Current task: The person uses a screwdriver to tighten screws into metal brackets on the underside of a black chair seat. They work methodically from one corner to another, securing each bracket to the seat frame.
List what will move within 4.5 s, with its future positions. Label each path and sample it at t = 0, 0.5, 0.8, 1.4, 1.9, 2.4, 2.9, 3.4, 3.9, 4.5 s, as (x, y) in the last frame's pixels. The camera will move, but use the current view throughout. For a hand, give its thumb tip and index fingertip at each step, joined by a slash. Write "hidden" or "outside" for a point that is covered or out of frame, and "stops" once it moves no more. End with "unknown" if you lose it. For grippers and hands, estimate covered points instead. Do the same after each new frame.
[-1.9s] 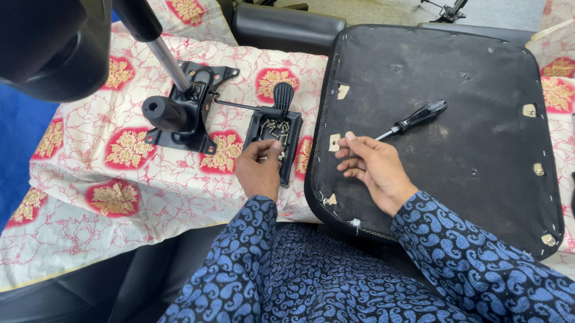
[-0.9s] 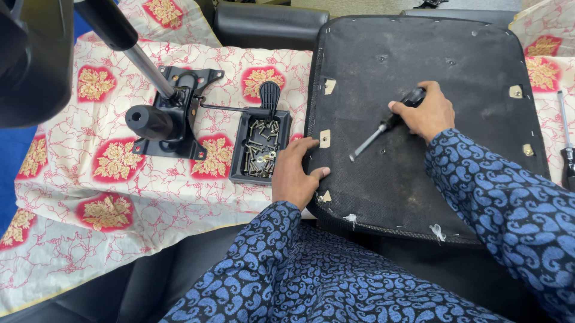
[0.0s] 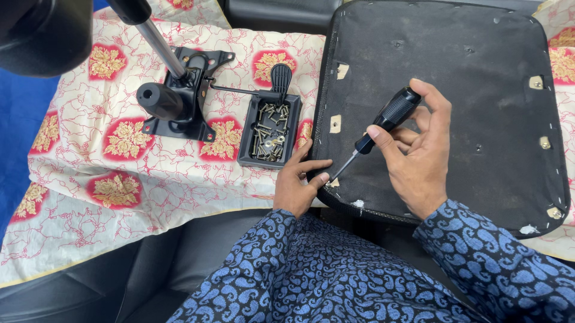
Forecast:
black-handled screwdriver: (377, 129) (364, 141) (361, 145) (348, 154) (349, 156) (355, 164) (358, 162) (348, 165) (355, 166) (345, 171)
left hand: (326, 178)/(330, 159) (325, 180)/(327, 162) (325, 182)/(328, 170) (330, 190)/(328, 172) (331, 193)/(329, 175) stops
right hand: (374, 128)/(416, 81) (355, 145)/(388, 99) (358, 145)/(377, 109) (346, 150)/(351, 124) (354, 146)/(351, 127) (373, 148)/(358, 140) (384, 148)/(363, 136) (370, 153)/(353, 138) (371, 148)/(355, 136) (364, 158)/(346, 140)

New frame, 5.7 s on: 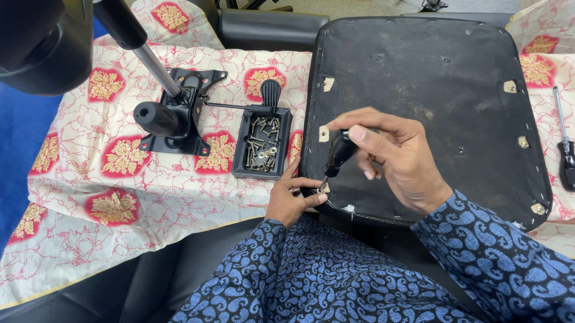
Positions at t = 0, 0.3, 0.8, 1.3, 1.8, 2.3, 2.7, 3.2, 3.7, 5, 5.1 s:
right hand: (355, 131)/(339, 125) (350, 139)/(339, 121) (353, 129)/(341, 117) (347, 133)/(336, 119) (342, 133)/(331, 126) (339, 139)/(325, 128) (343, 129)/(336, 117) (340, 134)/(332, 124) (344, 131)/(333, 122) (353, 130)/(337, 126) (342, 134)/(334, 126)

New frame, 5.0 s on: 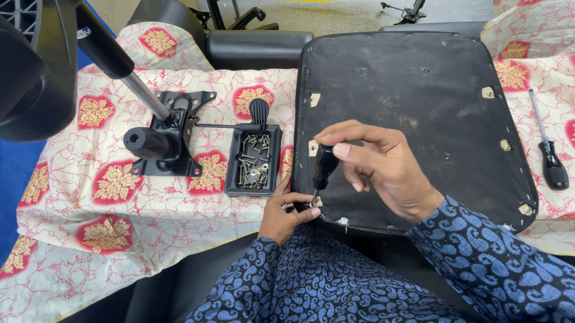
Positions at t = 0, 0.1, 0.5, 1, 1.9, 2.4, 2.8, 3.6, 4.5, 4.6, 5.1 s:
right hand: (343, 148)/(327, 144) (333, 152)/(324, 143) (331, 149)/(320, 142) (333, 152)/(329, 147) (346, 148)/(328, 145) (346, 147)/(325, 143) (345, 144)/(325, 144) (338, 141)/(328, 122) (341, 142)/(328, 136) (336, 144)/(328, 138) (335, 145)/(325, 131)

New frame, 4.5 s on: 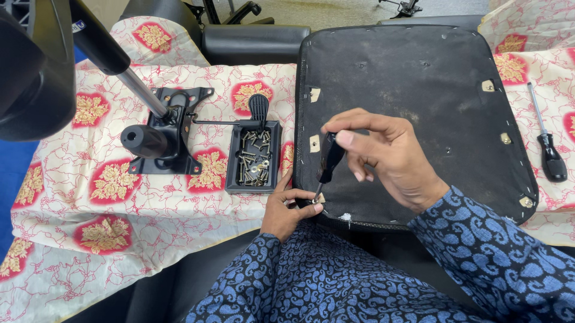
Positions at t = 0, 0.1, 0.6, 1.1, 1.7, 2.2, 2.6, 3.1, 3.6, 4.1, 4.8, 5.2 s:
right hand: (344, 136)/(330, 130) (338, 138)/(330, 132) (338, 139)/(327, 125) (343, 137)/(329, 131) (336, 141)/(331, 133) (348, 130)/(333, 128) (350, 132)/(327, 129) (335, 140)/(317, 131) (346, 131)/(335, 116) (343, 137)/(333, 121) (350, 142)/(330, 137) (341, 138)/(330, 126)

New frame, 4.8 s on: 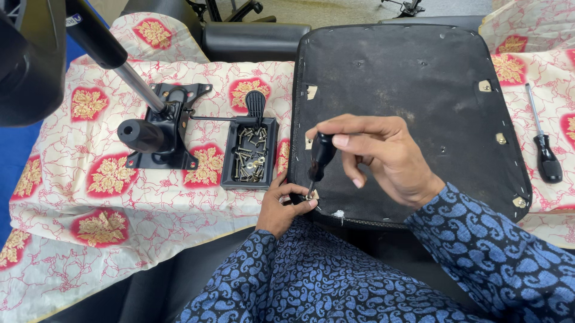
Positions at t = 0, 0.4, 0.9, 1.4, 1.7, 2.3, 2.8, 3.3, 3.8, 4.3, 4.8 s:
black-handled screwdriver: (320, 160) (323, 153) (327, 153) (330, 153) (326, 152) (323, 156) (328, 155) stops
right hand: (344, 138)/(325, 133) (336, 134)/(326, 123) (338, 131)/(325, 119) (340, 127)/(332, 117) (348, 126)/(331, 120) (336, 139)/(329, 127) (338, 137)/(327, 125) (343, 135)/(333, 128) (342, 133)/(329, 120) (340, 136)/(328, 123) (343, 128)/(331, 118)

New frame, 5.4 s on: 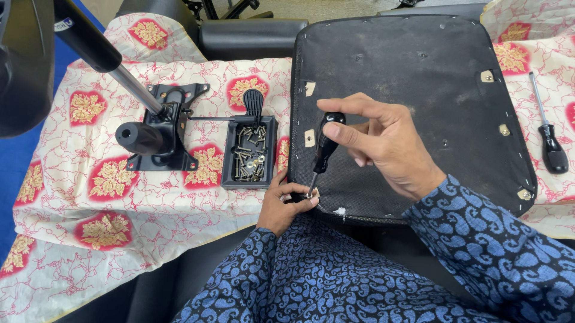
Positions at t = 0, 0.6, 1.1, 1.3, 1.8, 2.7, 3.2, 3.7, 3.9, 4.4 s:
right hand: (331, 134)/(322, 113) (330, 124)/(324, 113) (334, 121)/(325, 107) (346, 120)/(324, 106) (338, 129)/(318, 110) (337, 124)/(326, 115) (349, 116)/(328, 116) (341, 125)/(324, 117) (337, 127)/(330, 119) (344, 123)/(342, 100)

